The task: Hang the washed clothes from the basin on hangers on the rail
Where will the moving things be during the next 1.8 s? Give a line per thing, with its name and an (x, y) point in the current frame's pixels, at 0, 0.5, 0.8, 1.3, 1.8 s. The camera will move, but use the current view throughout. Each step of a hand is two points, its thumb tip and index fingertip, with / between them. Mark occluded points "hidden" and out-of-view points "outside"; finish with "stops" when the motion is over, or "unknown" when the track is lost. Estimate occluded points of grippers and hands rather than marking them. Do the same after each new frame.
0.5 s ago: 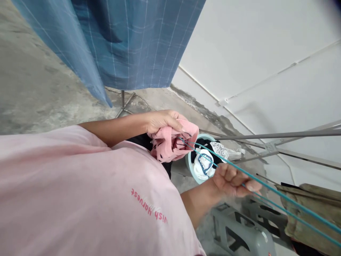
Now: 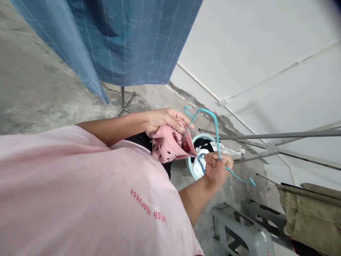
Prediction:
pink sweater with black dashes: (172, 144) (172, 142) (169, 141) (168, 138) (175, 134)
teal wire hanger: (208, 139) (199, 143) (194, 142) (193, 150) (210, 156)
left hand: (184, 133)/(192, 128) (177, 126)/(187, 120) (165, 109)/(173, 101) (169, 113)/(186, 103) (169, 113)/(164, 115)
right hand: (225, 161)/(215, 163) (208, 153)/(203, 156) (203, 151)/(199, 153) (192, 146)/(189, 149) (211, 155)/(208, 153)

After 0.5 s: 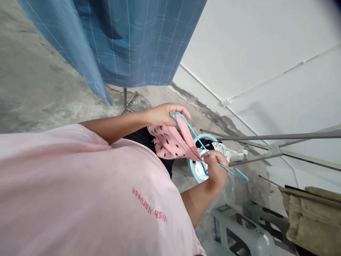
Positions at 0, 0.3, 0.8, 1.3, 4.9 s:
pink sweater with black dashes: (173, 142) (170, 141) (168, 137) (175, 134) outside
teal wire hanger: (200, 144) (195, 142) (195, 150) (212, 157) hidden
left hand: (178, 126)/(188, 120) (166, 109)/(174, 101) (170, 113)/(187, 104) (171, 113)/(165, 115) (167, 138)/(163, 142)
right hand: (209, 154)/(204, 156) (203, 151)/(200, 153) (192, 146)/(190, 149) (212, 155)/(208, 154) unknown

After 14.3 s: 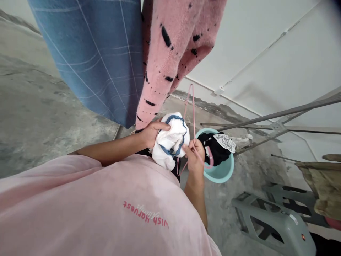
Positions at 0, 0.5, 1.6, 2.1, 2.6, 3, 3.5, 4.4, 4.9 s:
pink wire hanger: (191, 132) (225, 147) (239, 155) (236, 153) (209, 142) (244, 143) (246, 164) (241, 162) (215, 132)
white top with blue trim: (172, 140) (170, 138) (196, 147) (189, 140) (175, 138) (167, 137) (175, 138) (175, 137) (170, 136)
right hand: (184, 145)/(191, 148) (204, 149)/(212, 154) (232, 155)/(235, 161) (229, 153)/(231, 157) (211, 150)/(208, 150) (245, 171)/(232, 164) (253, 191)/(241, 181) (252, 185)/(233, 178) (214, 149)/(203, 151)

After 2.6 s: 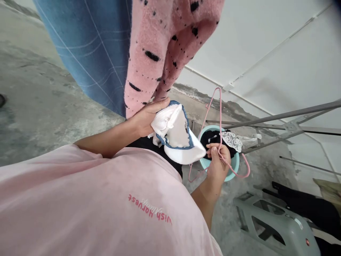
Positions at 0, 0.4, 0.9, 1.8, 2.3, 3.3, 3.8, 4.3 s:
pink wire hanger: (212, 139) (250, 141) (250, 164) (245, 162) (220, 129) (200, 147) (198, 146) (195, 113)
white top with blue trim: (177, 133) (169, 132) (176, 133) (175, 132) (170, 130) (177, 144) (180, 145) (183, 131)
left hand: (172, 98)/(176, 112) (178, 110)/(176, 116) (180, 131)/(186, 122) (183, 134)/(191, 128) (174, 129)/(181, 125) (176, 127)/(182, 120) (176, 127)/(181, 123) (158, 93)/(160, 95)
right hand: (214, 147)/(210, 148) (249, 170)/(236, 163) (256, 192)/(244, 180) (256, 185)/(235, 177) (218, 147)/(206, 148) (198, 149)/(195, 152) (200, 149)/(199, 149) (225, 152)/(225, 148)

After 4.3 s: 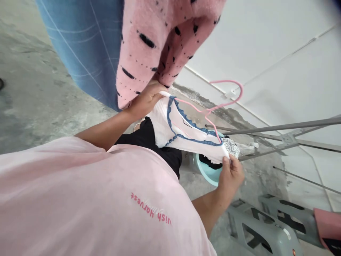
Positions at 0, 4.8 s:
white top with blue trim: (186, 134) (305, 39)
left hand: (167, 94)/(168, 96) (173, 140)/(169, 143)

